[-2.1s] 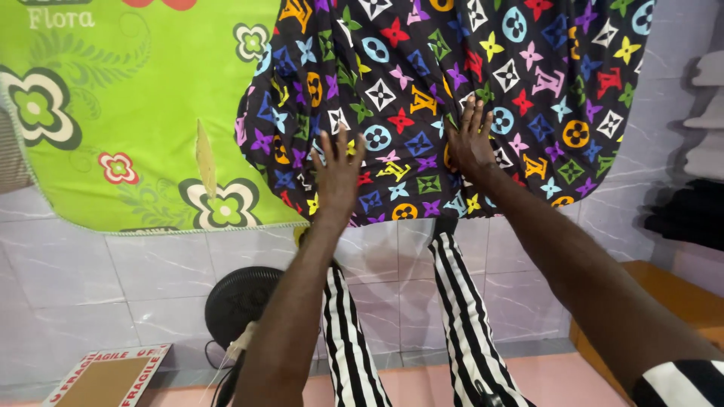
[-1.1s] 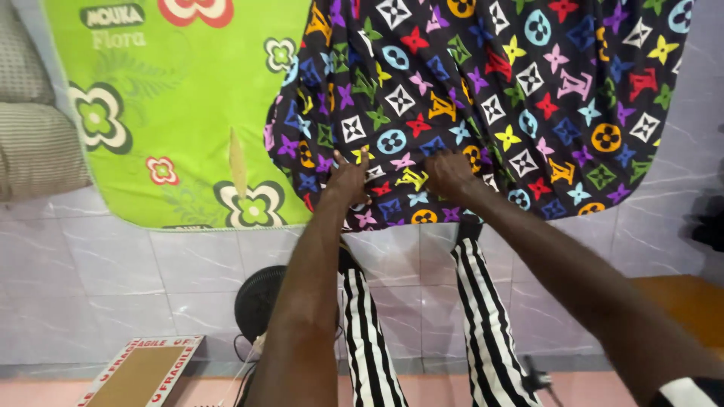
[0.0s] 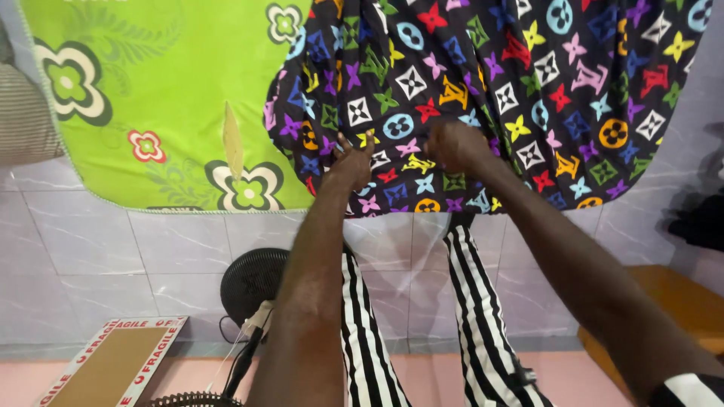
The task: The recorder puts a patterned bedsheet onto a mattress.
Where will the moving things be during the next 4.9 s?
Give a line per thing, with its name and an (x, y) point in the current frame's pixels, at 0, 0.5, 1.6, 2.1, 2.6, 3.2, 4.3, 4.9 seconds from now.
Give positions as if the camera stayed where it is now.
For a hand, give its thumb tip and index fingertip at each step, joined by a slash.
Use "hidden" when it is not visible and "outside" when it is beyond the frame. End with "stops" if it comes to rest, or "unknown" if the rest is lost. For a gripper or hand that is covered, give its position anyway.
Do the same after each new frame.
black bedsheet with colorful monogram pattern: (481, 96) (487, 103) (473, 108) (464, 112) (471, 112) (458, 118) (457, 115) (467, 116)
left hand: (362, 172)/(367, 136) (362, 173)/(368, 133) (320, 157)/(311, 142) (324, 168)/(312, 163) (336, 177)/(336, 171) (290, 190)/(283, 193) (360, 191)/(365, 177) (345, 212)/(348, 197)
right hand: (428, 146)/(442, 142) (419, 139)/(421, 91) (365, 180)/(361, 156) (357, 204)/(349, 186) (383, 175)/(377, 174) (371, 173)/(367, 171) (414, 175)/(408, 158) (398, 203)/(392, 199)

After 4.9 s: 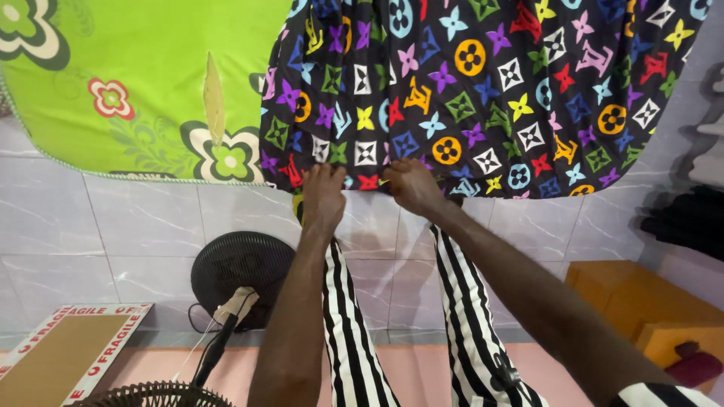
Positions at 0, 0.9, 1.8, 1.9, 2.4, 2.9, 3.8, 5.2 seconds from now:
black bedsheet with colorful monogram pattern: (475, 90) (476, 97) (476, 101) (477, 99) (479, 95) (476, 95) outside outside
left hand: (337, 190)/(342, 174) (395, 169)/(399, 161) (406, 182)/(412, 172) (403, 184)/(408, 175) (406, 191)/(401, 178) (395, 155)/(417, 118) (396, 184)/(393, 156) outside
right hand: (394, 182)/(388, 178) (427, 170)/(426, 167) (439, 184)/(437, 176) (434, 186)/(432, 182) (416, 203)/(420, 198) (429, 136)/(438, 93) (432, 160)/(436, 115) outside

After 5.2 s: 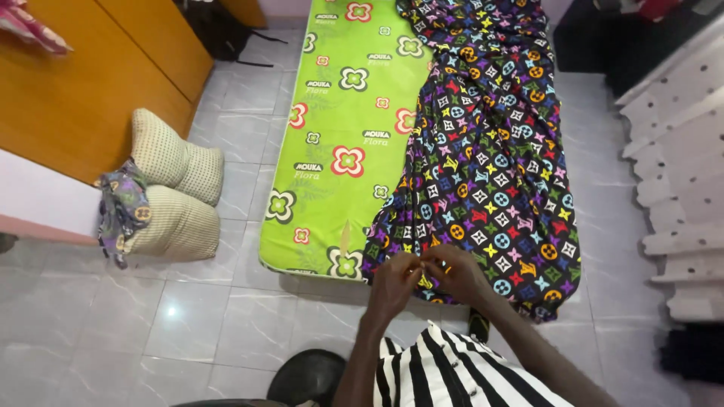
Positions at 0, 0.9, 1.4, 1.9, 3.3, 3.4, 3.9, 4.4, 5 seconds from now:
left hand: (420, 269)/(419, 263) (359, 245)/(355, 241) (315, 216)/(314, 210) (206, 171)/(211, 167) (167, 108)/(175, 104) (164, 107)/(174, 103) (164, 130)/(175, 131) (204, 109)/(214, 111) (289, 124)/(298, 122)
right hand: (425, 266)/(424, 258) (361, 246)/(356, 234) (322, 215)/(319, 207) (229, 177)/(230, 165) (179, 115)/(191, 107) (177, 114)/(188, 108) (173, 136)/(187, 134) (228, 139)/(241, 140) (267, 148)/(277, 150)

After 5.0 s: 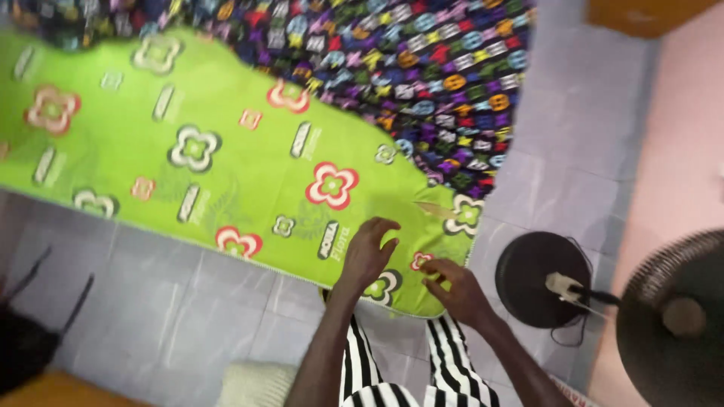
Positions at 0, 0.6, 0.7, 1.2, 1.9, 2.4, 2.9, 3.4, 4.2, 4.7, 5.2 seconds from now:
black bedsheet with colorful monogram pattern: (390, 57) (390, 57) (390, 57) (423, 94) (407, 62) (408, 61) (416, 71) (409, 62) (430, 87) (445, 104) hidden
left hand: (395, 242)/(393, 228) (345, 178)/(352, 153) (344, 165)/(354, 140) (339, 121)/(355, 94) (342, 117)/(354, 94) (342, 114)/(354, 95) (341, 114)/(355, 95) (342, 115)/(354, 95) (340, 116)/(354, 94) (366, 150)/(364, 126) (380, 169)/(384, 134)
right hand: (426, 282)/(424, 267) (383, 175)/(377, 150) (378, 160)/(372, 133) (372, 141)/(363, 114) (362, 112)/(355, 108) (356, 60)/(353, 41) (361, 56)/(363, 53) (358, 63)/(361, 32) (391, 126)/(385, 109) (390, 131)/(382, 111) unknown

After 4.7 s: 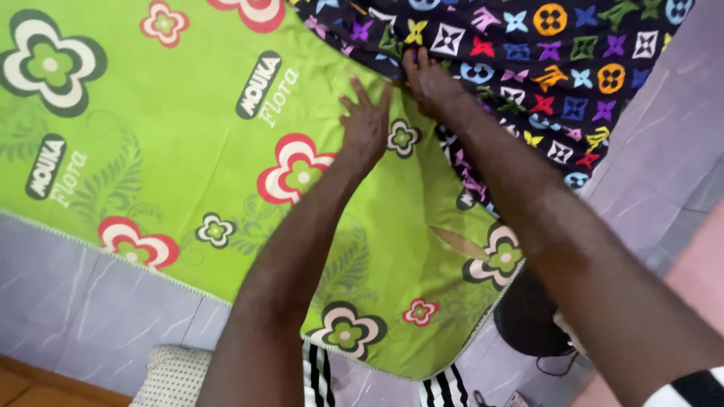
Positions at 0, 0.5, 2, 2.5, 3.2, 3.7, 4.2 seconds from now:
black bedsheet with colorful monogram pattern: (532, 68) hidden (521, 54) (497, 88) (493, 96) (463, 104) (442, 120)
left hand: (367, 119)/(373, 75) (385, 157)/(403, 96) (394, 136)/(406, 88) (374, 121)/(374, 106) (379, 199)/(380, 183) (301, 185)/(314, 175) (313, 156)/(321, 147)

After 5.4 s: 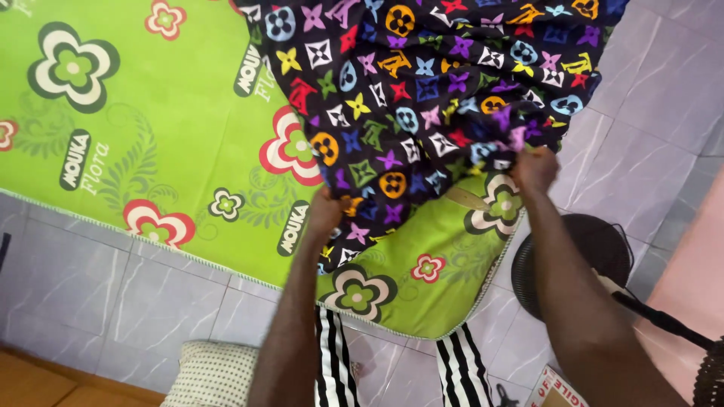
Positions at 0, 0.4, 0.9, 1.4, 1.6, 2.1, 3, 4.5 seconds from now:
black bedsheet with colorful monogram pattern: (424, 96) (423, 100) (424, 100) (415, 49) (415, 49) (415, 49) (415, 49) (385, 98)
left hand: (349, 201)/(347, 192) (377, 211)/(346, 175) (324, 163)/(331, 108) (321, 152)/(331, 111) (326, 151)/(332, 111) (324, 155)/(331, 110) (330, 170)/(330, 112) (260, 43)/(259, 40)
right hand: (522, 153)/(524, 156) (504, 164)/(512, 138) (377, 194)/(380, 120) (378, 178)/(379, 123) (382, 166)/(379, 121) (372, 186)/(377, 120) (382, 172)/(377, 117) (379, 179)/(381, 126)

